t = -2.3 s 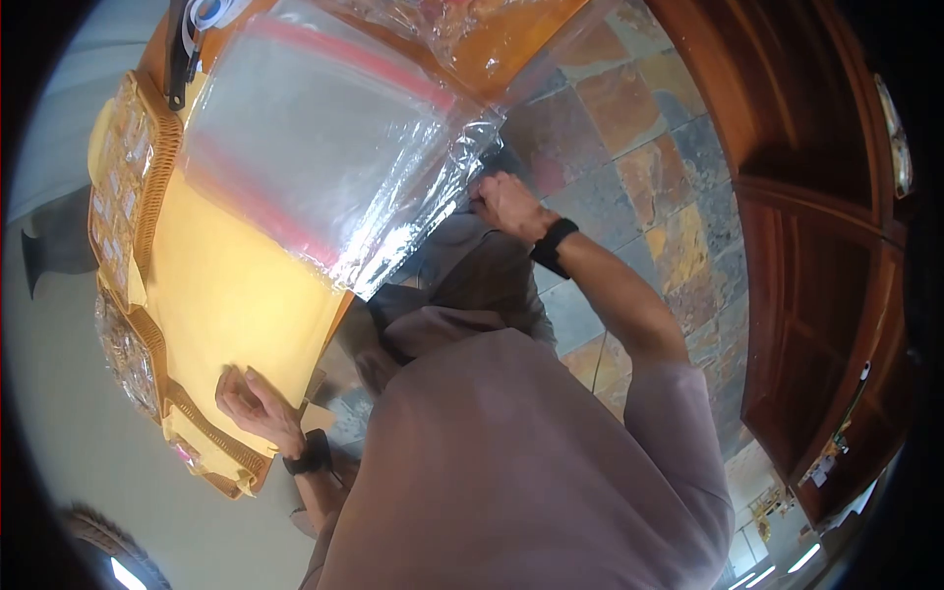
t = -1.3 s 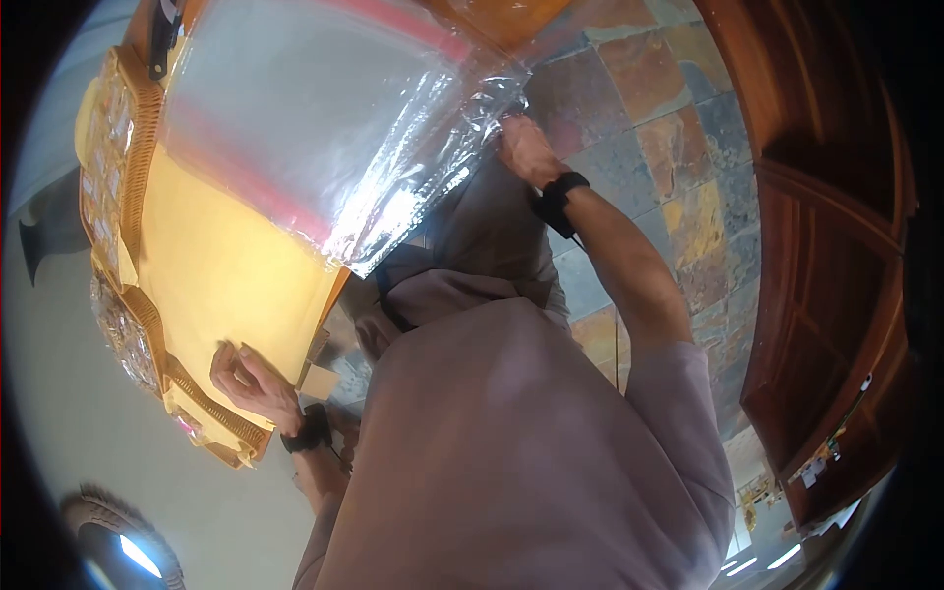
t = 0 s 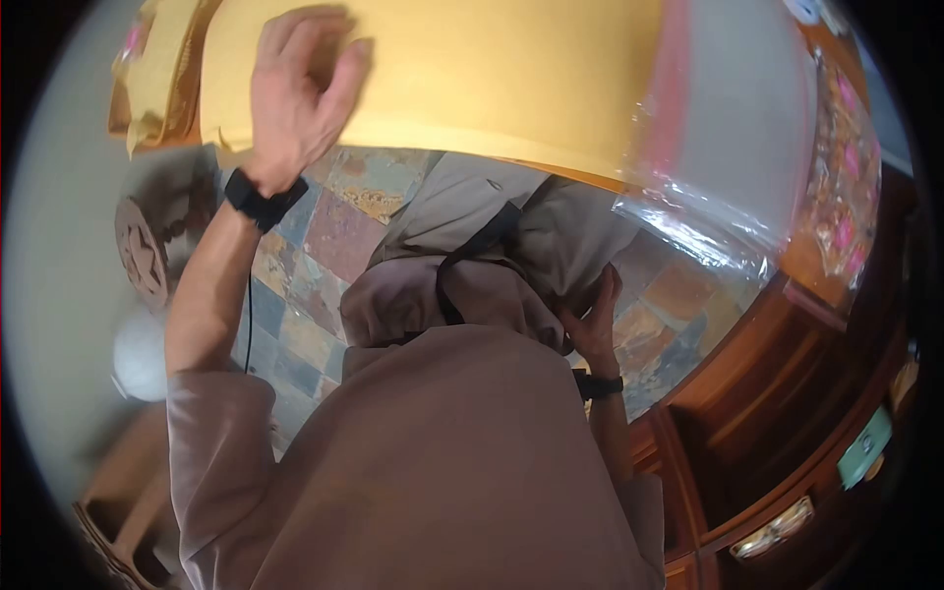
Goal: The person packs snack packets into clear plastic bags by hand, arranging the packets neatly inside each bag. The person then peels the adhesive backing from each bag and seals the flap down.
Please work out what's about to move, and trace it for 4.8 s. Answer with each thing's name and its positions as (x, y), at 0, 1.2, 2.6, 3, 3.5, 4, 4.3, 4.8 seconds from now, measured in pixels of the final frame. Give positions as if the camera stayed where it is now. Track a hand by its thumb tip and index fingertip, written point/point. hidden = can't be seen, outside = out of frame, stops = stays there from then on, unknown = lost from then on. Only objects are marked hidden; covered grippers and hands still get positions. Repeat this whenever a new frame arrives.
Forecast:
left hand: (359, 41)/(345, 23) (376, 66)/(361, 64) (303, 319)/(317, 287) (332, 277)/(345, 272) (232, 39)/(250, 18) unknown
right hand: (560, 306)/(608, 262) (510, 267)/(519, 225) (467, 268)/(451, 230) (486, 321)/(482, 273) (441, 108)/(453, 70) (433, 83)/(441, 68) (428, 88)/(432, 74) (427, 88)/(430, 77)

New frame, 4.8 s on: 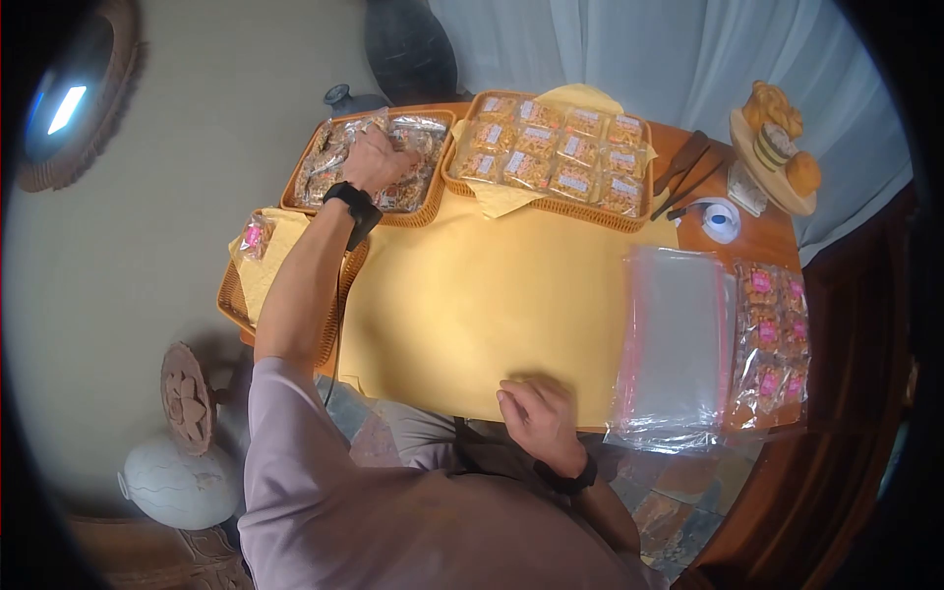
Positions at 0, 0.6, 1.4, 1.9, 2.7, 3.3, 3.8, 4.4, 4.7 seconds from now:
clear plastic bag with adhesive flap: (674, 345) (674, 345) (674, 345) (674, 345) (674, 345) (674, 345) (670, 347) (710, 303) (666, 280)
nut snack packet with colorful label: hidden (396, 147) (444, 313) (410, 302) (410, 303) (405, 312) (398, 322) (399, 327) (393, 315)
left hand: (417, 152)/(375, 139) (423, 151)/(374, 129) (454, 333)/(430, 268) (425, 324)/(391, 268) (429, 327)/(393, 274) (422, 334)/(385, 280) (416, 340)/(375, 291) (403, 344)/(367, 296) (402, 331)/(360, 284)
right hand: (504, 394)/(507, 389) (506, 392)/(506, 387) (504, 392)/(508, 387) (507, 398)/(519, 403) (502, 401)/(515, 405) (581, 438)/(591, 426) (673, 403)/(684, 386) (727, 407)/(707, 394) (687, 391)/(651, 393)

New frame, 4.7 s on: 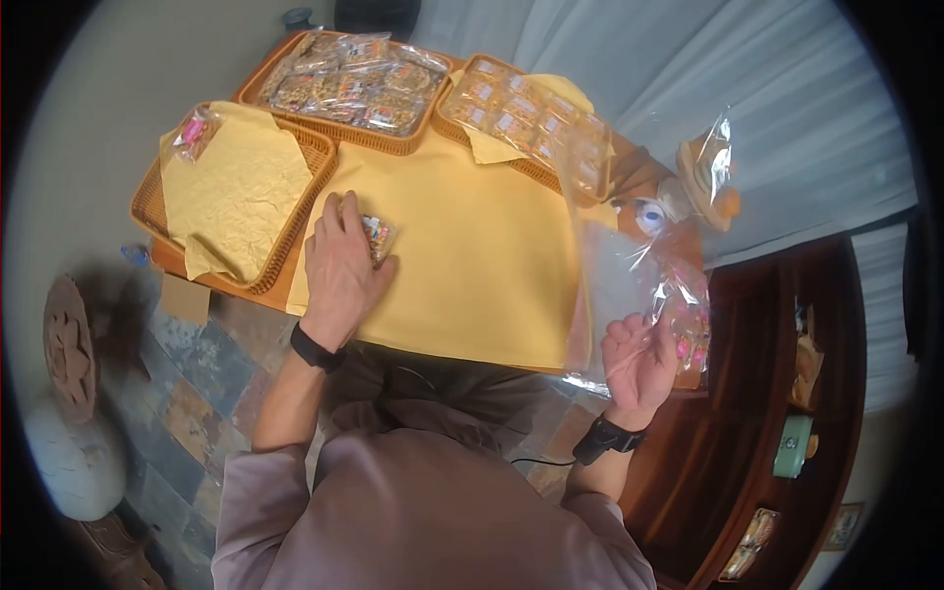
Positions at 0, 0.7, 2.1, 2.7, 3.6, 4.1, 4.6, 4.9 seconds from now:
clear plastic bag with adhesive flap: (642, 243) (543, 312) (483, 270) (480, 264) (484, 269) (480, 273) (470, 285) (439, 293)
nut snack packet with colorful label: (369, 237) (356, 241) (357, 240) (476, 296) (524, 272) (537, 260) (554, 252) (517, 280)
left hand: (380, 256)/(348, 195) (454, 304)/(452, 265) (372, 267)/(344, 211) (473, 345)/(490, 295) (502, 297)/(523, 260) (508, 300)/(514, 268) (516, 313)/(525, 272) (479, 352)/(479, 297)
right hand: (668, 321)/(651, 317) (642, 251)/(628, 248) (507, 315)/(512, 311) (495, 326)/(497, 315) (465, 354)/(472, 345) (471, 363)/(492, 331) (501, 327)/(535, 289) (499, 319)/(534, 286)

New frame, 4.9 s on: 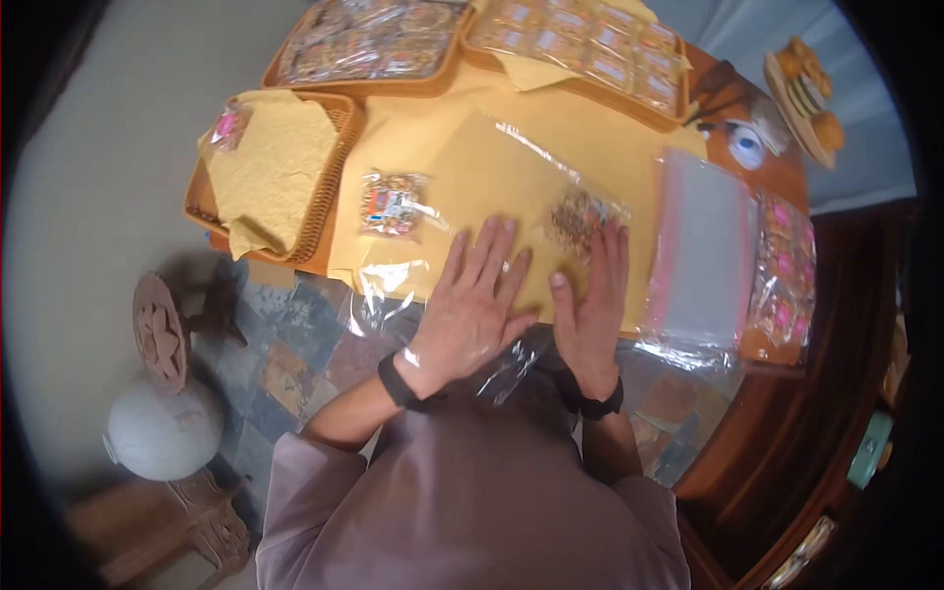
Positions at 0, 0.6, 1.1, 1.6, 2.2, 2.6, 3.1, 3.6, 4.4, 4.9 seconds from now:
clear plastic bag with adhesive flap: (494, 243) (507, 234) (506, 229) (508, 234) (517, 228) (543, 227) (558, 220) (544, 226) (537, 229) (506, 237)
nut snack packet with colorful label: (581, 224) (622, 193) (622, 193) (622, 193) (622, 193) (622, 193) (622, 193) (623, 184) (615, 185) (615, 185)
nut snack packet with colorful label: (391, 204) (391, 204) (393, 204) (357, 217) (530, 238) (528, 177) (566, 146) (563, 141) stops
left hand: (530, 313)/(528, 248) (575, 293)/(571, 225) (358, 239)/(361, 192) (341, 267)/(326, 197) (522, 289)/(531, 229) (548, 277)/(530, 225) (571, 261)/(573, 199) (570, 249)/(568, 190) (566, 270)/(569, 210) (450, 362)/(463, 325)
right hand: (554, 274)/(599, 232) (536, 279)/(582, 217) (471, 327)/(493, 256) (516, 291)/(526, 274) (517, 285)/(519, 268) (518, 293)/(519, 271) (513, 297)/(515, 278) (584, 231)/(631, 197) (559, 253)/(598, 212) (588, 327)/(608, 300)

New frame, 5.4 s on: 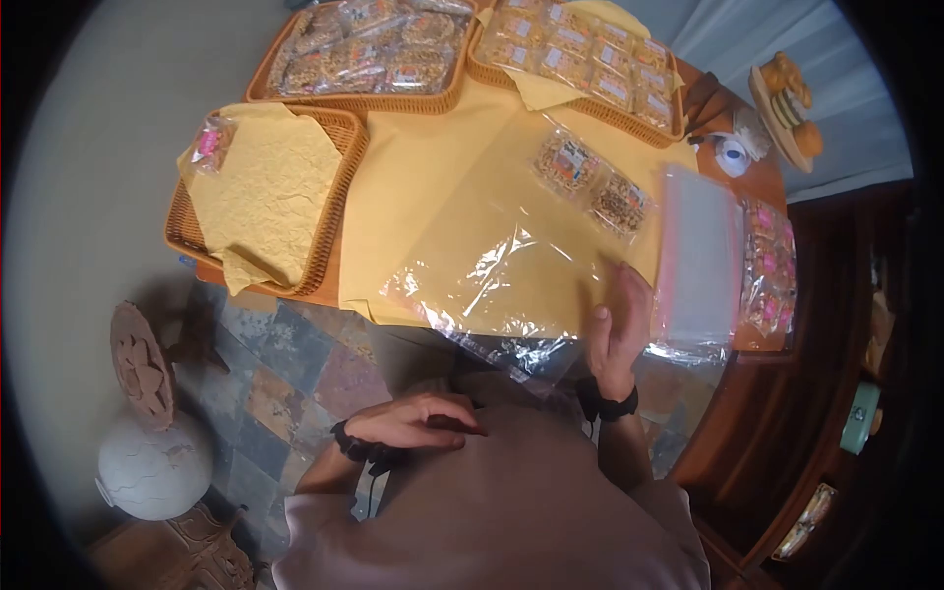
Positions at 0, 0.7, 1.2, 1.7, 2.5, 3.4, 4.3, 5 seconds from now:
clear plastic bag with adhesive flap: (524, 251) (506, 267) (515, 254) (498, 257) (501, 281) hidden (529, 248) (546, 242)
left hand: (456, 446)/(482, 430) (432, 422)/(440, 418) (396, 574)/(405, 535) (470, 528)/(442, 517) (486, 526)/(461, 515) (473, 513)/(452, 498) (469, 349)/(442, 340) (352, 73)/(354, 49)

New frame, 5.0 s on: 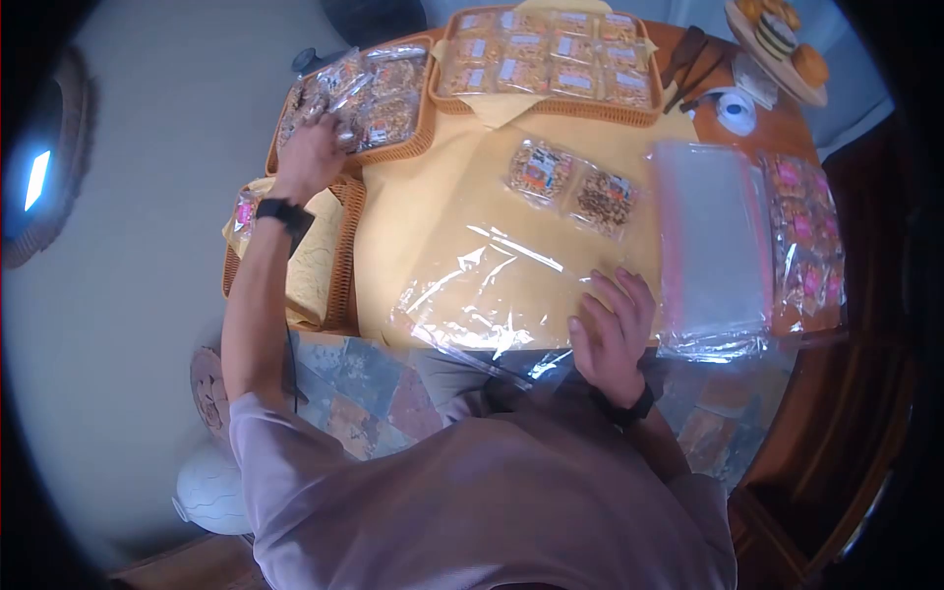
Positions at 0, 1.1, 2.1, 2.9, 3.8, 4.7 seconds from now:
clear plastic bag with adhesive flap: (519, 258) (509, 274) (531, 265) (539, 256) (530, 268) (518, 268)
nut snack packet with colorful label: (336, 130) (482, 383) (591, 209) (607, 196) (602, 208) (589, 205)
nut snack packet with colorful label: hidden hidden (307, 101) (307, 101) (307, 101) (288, 113)
left hand: (337, 139)/(333, 118) (473, 386)/(481, 348) (571, 219)/(562, 224) (566, 223)/(557, 192) (574, 266)/(557, 188) (284, 134)/(279, 137)
right hand: (574, 318)/(586, 299) (542, 341)/(542, 328) (524, 359)/(527, 341) (587, 267)/(641, 218) (596, 277)/(649, 227) (604, 311)/(644, 264)

